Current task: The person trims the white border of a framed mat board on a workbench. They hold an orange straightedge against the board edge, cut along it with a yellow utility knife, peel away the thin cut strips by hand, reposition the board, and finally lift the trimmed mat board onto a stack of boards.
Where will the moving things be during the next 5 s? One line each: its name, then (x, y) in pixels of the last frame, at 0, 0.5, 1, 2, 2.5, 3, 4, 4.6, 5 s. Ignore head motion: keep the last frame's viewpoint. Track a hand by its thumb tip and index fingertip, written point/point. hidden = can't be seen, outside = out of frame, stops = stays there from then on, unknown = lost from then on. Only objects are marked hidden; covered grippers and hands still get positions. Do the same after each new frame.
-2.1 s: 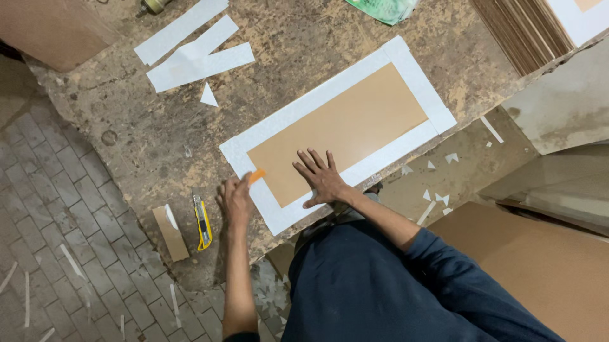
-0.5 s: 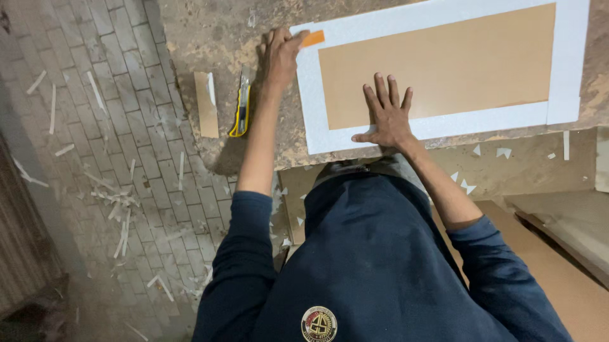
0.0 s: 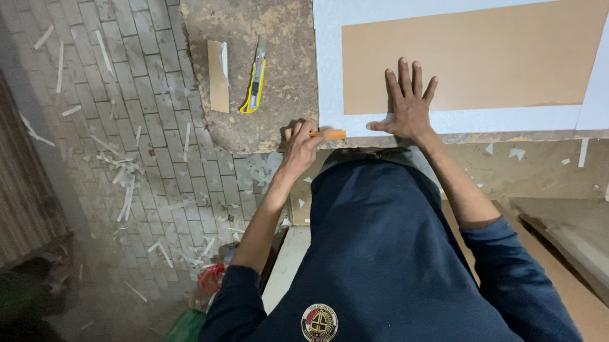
tan mat board with white border: (471, 59) (471, 59) (471, 59) (479, 48) (527, 39) (594, 35) (507, 43) (479, 55) (479, 55)
orange straightedge: (327, 135) (323, 81) outside outside outside outside (370, 125) (469, 104) (474, 75)
left hand: (313, 140)/(331, 130) (316, 92)/(316, 77) (393, 1)/outside outside outside outside (376, 129)/(360, 117) (472, 108)/(461, 95) (472, 80)/(461, 65)
right hand: (360, 129)/(386, 62) (365, 131)/(388, 58) (385, 115)/(396, 46) outside outside outside outside (533, 142)/(577, 66) (457, 123)/(494, 36)

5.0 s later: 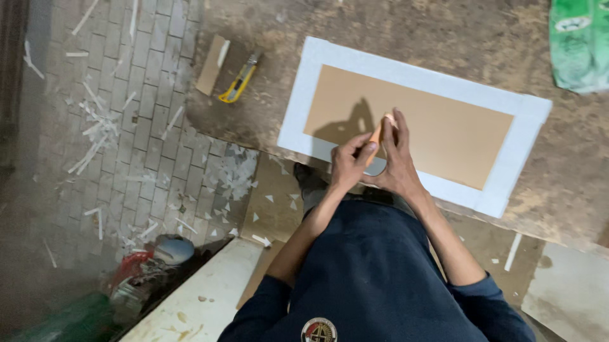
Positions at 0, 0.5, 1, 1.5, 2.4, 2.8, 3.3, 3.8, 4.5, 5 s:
orange straightedge: (376, 141) (307, 154) (291, 154) (279, 147) (275, 139) (279, 141) (285, 144) (292, 143) (296, 143) (289, 144)
yellow utility knife: (241, 78) (250, 70) (281, 106) (295, 121) (294, 120) (295, 121) (291, 129) (278, 141) (283, 144) (258, 143)
left hand: (375, 144)/(373, 132) (256, 94)/(247, 78) (275, 112)/(274, 97) (287, 141)/(288, 114) (289, 140)/(289, 110) (290, 140)/(291, 112) (279, 147)/(287, 118) (270, 152)/(279, 132) (269, 155)/(283, 139) (253, 146)/(262, 130)
right hand: (357, 172)/(388, 116) (293, 168)/(328, 130) (273, 164)/(311, 132) (263, 159)/(296, 128) (258, 150)/(291, 126) (262, 155)/(295, 132) (268, 160)/(301, 136) (272, 162)/(300, 138) (281, 161)/(299, 141) (282, 159)/(305, 130)

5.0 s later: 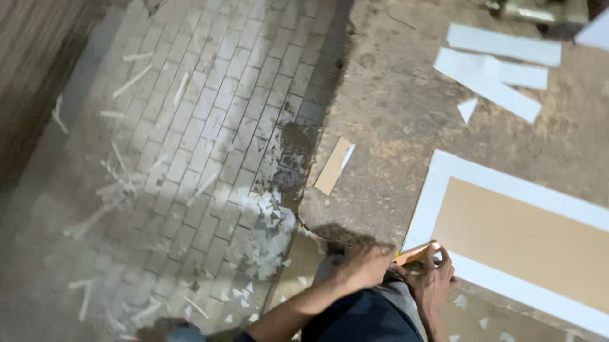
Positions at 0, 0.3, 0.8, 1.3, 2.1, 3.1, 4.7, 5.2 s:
orange straightedge: (415, 254) (416, 251) (381, 209) (381, 203) stops
yellow utility knife: (395, 256) (379, 190) (366, 191) stops
left hand: (383, 257)/(393, 239) (372, 208)/(384, 188) (378, 231)/(380, 221) (408, 247)/(407, 233) (407, 229)/(408, 226) (337, 166)/(339, 146) unknown
right hand: (397, 266)/(432, 240) (395, 268)/(437, 238) (378, 242)/(400, 209) (402, 276)/(407, 259) (413, 238)/(413, 226) (410, 237)/(410, 225) (396, 226)/(397, 222) (403, 233)/(403, 220)

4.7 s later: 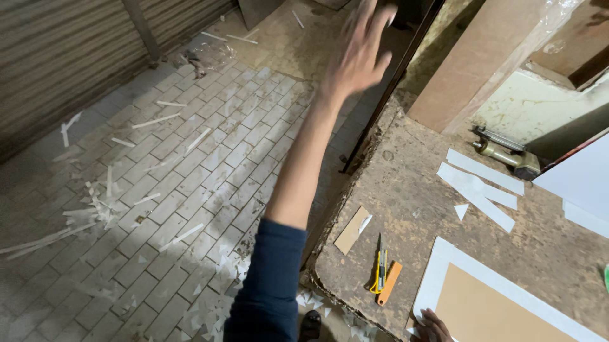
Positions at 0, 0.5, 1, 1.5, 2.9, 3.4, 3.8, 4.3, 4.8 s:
right hand: (409, 309)/(411, 304) (414, 318)/(415, 305) (420, 323)/(421, 314) (424, 325)/(426, 322) (422, 316)/(425, 313) (422, 316)/(425, 311) (424, 317)/(428, 314) (431, 315)/(434, 311) (442, 315)/(444, 316)

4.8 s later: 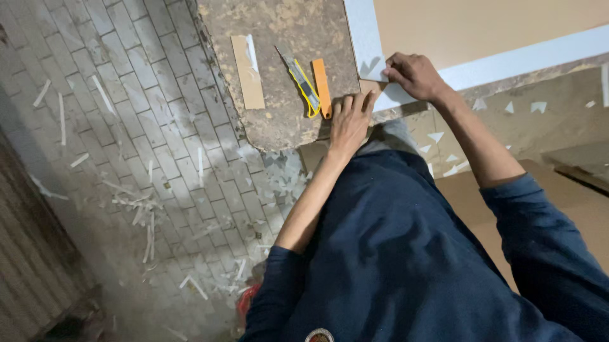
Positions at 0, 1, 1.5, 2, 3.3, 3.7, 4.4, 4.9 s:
orange straightedge: (322, 88) (322, 88) (322, 88) (322, 88) (322, 88) (323, 66) (373, 80) (375, 111)
left hand: (362, 114)/(372, 90) (364, 116)/(373, 91) (356, 129)/(364, 107) (351, 113)/(361, 88) (320, 82)/(313, 52) (320, 82)/(312, 52) (354, 99)/(372, 77) (352, 114)/(370, 96)
right hand: (374, 67)/(379, 63) (375, 69)/(379, 67) (373, 71)/(379, 68) (372, 70)/(377, 69) (372, 110)/(365, 98) (377, 109)/(377, 93) (383, 115)/(386, 100) (383, 117)/(386, 101)

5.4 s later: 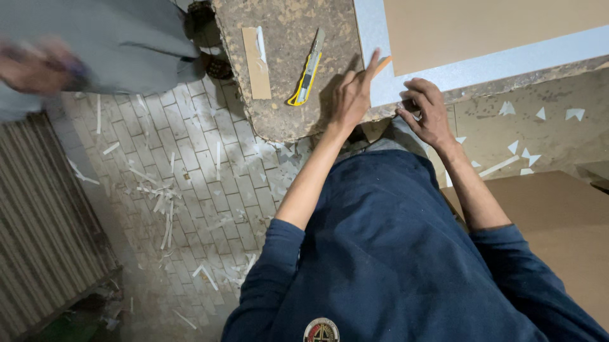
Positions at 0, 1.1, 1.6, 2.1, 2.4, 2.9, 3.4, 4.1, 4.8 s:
tan mat board with white border: (500, 30) (500, 30) outside outside outside outside stops
orange straightedge: (380, 66) (378, 49) (395, 41) (338, 59) (337, 81) (377, 101) (399, 114) (428, 66) (421, 58)
yellow utility knife: (307, 70) (307, 70) (307, 70) (307, 70) (307, 70) (307, 70) (307, 70) (354, 52) (376, 55)
left hand: (365, 84)/(380, 55) (366, 68)/(342, 38) (367, 64)/(361, 50) (323, 72)/(299, 55) (330, 90)/(304, 66) (376, 104)/(355, 68) (392, 109)/(379, 73) (349, 70)/(327, 36) (377, 74)/(365, 33)

